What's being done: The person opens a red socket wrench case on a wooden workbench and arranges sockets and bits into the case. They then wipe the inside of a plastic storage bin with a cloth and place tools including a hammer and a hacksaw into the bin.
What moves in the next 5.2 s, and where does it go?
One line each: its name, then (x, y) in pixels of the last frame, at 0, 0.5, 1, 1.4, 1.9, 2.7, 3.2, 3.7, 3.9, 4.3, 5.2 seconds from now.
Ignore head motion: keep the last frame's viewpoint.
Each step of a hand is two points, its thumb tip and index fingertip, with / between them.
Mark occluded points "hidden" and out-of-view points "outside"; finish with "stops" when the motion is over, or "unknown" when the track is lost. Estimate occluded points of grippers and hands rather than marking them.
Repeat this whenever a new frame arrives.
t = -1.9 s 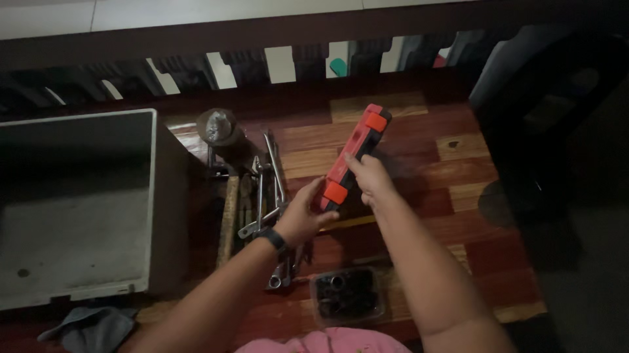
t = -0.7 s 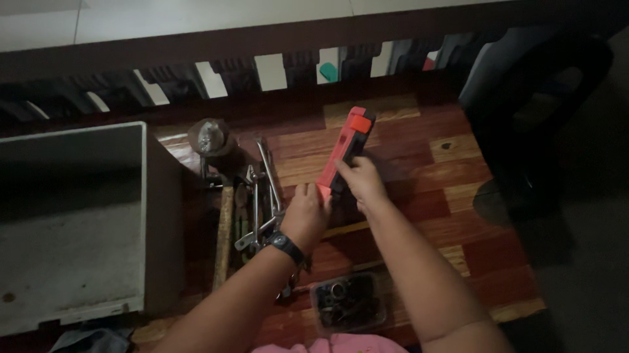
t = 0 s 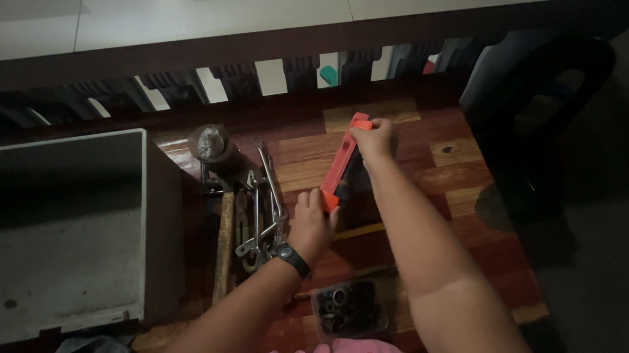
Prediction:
red and black socket wrench case: (346, 163) (346, 163) (352, 164) (355, 166) (354, 165) (349, 164) (351, 165) (350, 162) (349, 163) (348, 166) (358, 173)
left hand: (336, 210)/(321, 190) (334, 203)/(322, 188) (343, 183)/(337, 186) (340, 182)/(333, 178) (338, 185)/(335, 179) (344, 210)/(335, 182) (335, 217)/(340, 195) (334, 207)/(339, 192) (331, 211)/(336, 201) (333, 183)/(327, 174) (322, 193)/(327, 171)
right hand: (352, 130)/(366, 125) (355, 131)/(368, 121) (348, 165)/(347, 176) (351, 166)/(350, 177) (352, 166)/(354, 168) (361, 132)/(352, 126) (375, 135)/(381, 115) (372, 134)/(379, 124) (372, 137)/(380, 125) (360, 143)/(393, 133) (381, 173)/(383, 156)

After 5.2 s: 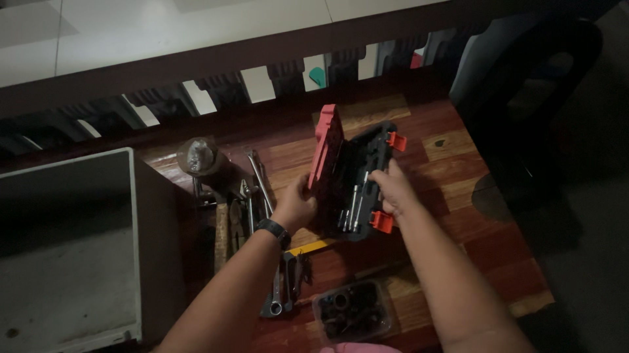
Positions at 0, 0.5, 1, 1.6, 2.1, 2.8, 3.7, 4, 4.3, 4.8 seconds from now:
red and black socket wrench case: (346, 175) (352, 176) stops
ratchet wrench with dark grip: hidden (360, 157) (360, 157) (360, 157) (360, 157) (365, 150) (370, 153) (358, 180) (334, 210) (346, 234)
left hand: (312, 197)/(316, 175) (305, 193)/(306, 170) (302, 194)/(300, 176) (300, 196)/(294, 185) (299, 212)/(292, 205) (307, 217)/(291, 197) (303, 224)/(294, 208) (312, 228)/(306, 212) (319, 232)/(317, 218) (325, 262)/(325, 248)
right hand: (369, 174)/(371, 156) (394, 175)/(389, 158) (412, 164)/(408, 159) (421, 162)/(423, 149) (420, 161)/(422, 149) (362, 164)/(372, 157) (371, 164)/(368, 165) (358, 189)/(355, 189) (339, 233)/(336, 230) (352, 258)/(353, 250)

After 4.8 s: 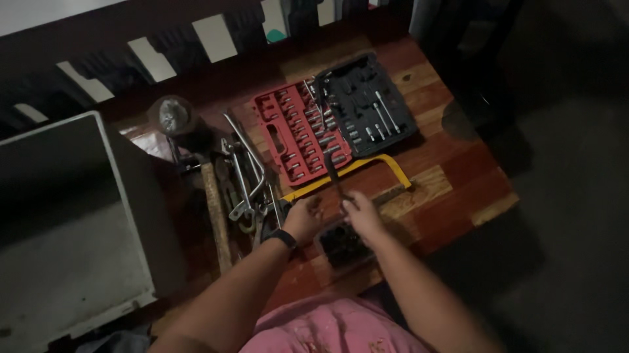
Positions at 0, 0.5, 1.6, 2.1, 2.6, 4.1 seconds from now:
ratchet wrench with dark grip: (336, 182) (347, 195) (351, 208) (356, 203) stops
black-handled socket driver: (320, 98) (320, 98) (320, 98) (320, 98) (322, 121) (341, 125)
left hand: (321, 210)/(319, 198) (328, 227)/(317, 212) (323, 222)/(320, 215) (326, 209)/(319, 199) (315, 195)/(312, 187) (320, 186)/(319, 180)
right hand: (345, 203)/(345, 196) (363, 205)/(362, 199) (367, 205)/(363, 199) (334, 130)/(335, 125) (314, 111)/(323, 96) (341, 112)/(343, 101)

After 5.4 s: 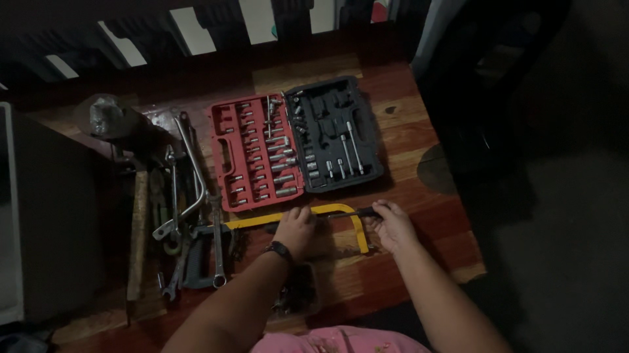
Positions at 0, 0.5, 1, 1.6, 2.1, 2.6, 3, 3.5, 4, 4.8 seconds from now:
ratchet wrench with dark grip: (297, 225) (301, 225) (346, 210) (363, 210) (368, 209) (371, 207) hidden hidden hidden (384, 210)
black-handled socket driver: (358, 213) (377, 206) (391, 197) (393, 201) (388, 199) stops
long chrome extension bar: (355, 147) (355, 147) (355, 147) (355, 147) (355, 147) (355, 147) (355, 147) (353, 146) (350, 146) (402, 163)
left hand: (307, 237)/(312, 216) (307, 228)/(310, 220) (351, 219)/(353, 212) (372, 215)/(365, 215) (373, 208)/(373, 207) (340, 201)/(336, 192) (323, 199)/(320, 191) (320, 198)/(317, 188) (320, 198)/(316, 187) (322, 191)/(321, 183)
right hand: (376, 205)/(378, 203) (394, 201)/(395, 200) (409, 199)/(407, 199) (398, 207)/(404, 204) (377, 211)/(377, 206) (377, 218)/(376, 206) (369, 190)/(370, 185) (354, 170)/(364, 174) (355, 170)/(361, 175) (408, 188)/(410, 187)

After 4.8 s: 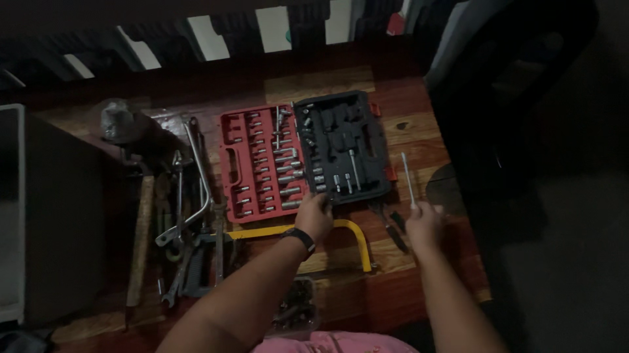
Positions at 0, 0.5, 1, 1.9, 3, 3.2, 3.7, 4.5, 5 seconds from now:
long chrome extension bar: (409, 180) (404, 190) stops
medium chrome extension bar: (355, 170) (355, 170) (351, 170) (348, 172) (339, 176) (341, 176) (352, 179) (410, 196) (402, 196)
short chrome extension bar: (348, 182) (348, 182) (348, 182) (348, 182) hidden hidden hidden (407, 204) (399, 204)
left hand: (328, 204)/(328, 196) (332, 203)/(334, 198) (335, 195)/(329, 188) (336, 194)/(336, 191) (336, 193)/(331, 189) (336, 195)/(331, 189) (336, 196)/(332, 186) (331, 198)/(329, 189) (329, 201)/(330, 192)
right hand: (414, 206)/(416, 205) (407, 212)/(412, 217) (353, 188)/(362, 183) (352, 190)/(357, 184) (344, 191)/(349, 197) (344, 191)/(350, 197) (351, 196)/(356, 195) (408, 212)/(409, 216) (400, 213)/(403, 216)

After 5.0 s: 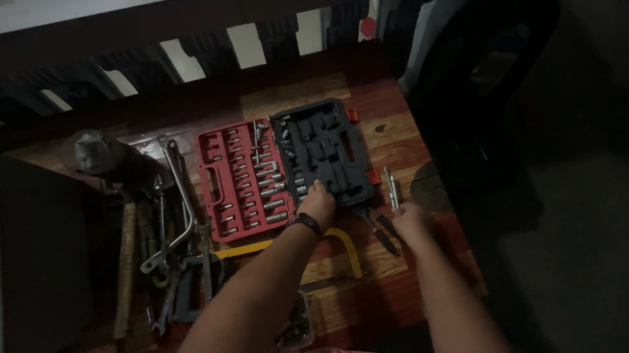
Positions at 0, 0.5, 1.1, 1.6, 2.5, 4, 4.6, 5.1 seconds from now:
medium chrome extension bar: (395, 193) (387, 195) (384, 205) (391, 207) (380, 205) stops
chrome sliding T-bar: (257, 145) (257, 145) (257, 145) (257, 145) (257, 145) (259, 143) (262, 147) (252, 174)
left hand: (322, 205)/(323, 196) (319, 189)/(320, 189) (310, 181)/(310, 177) (333, 196)/(335, 191) (365, 240)/(378, 228) (262, 243)/(264, 233) (261, 235)/(263, 225) (252, 192)/(266, 193)
right hand: (394, 210)/(398, 213) (389, 211)/(390, 216) (385, 220)/(389, 221) (395, 220)/(397, 219) (385, 207)/(385, 205) (260, 159)/(258, 147) (263, 159)/(267, 154) (266, 191)/(265, 184)

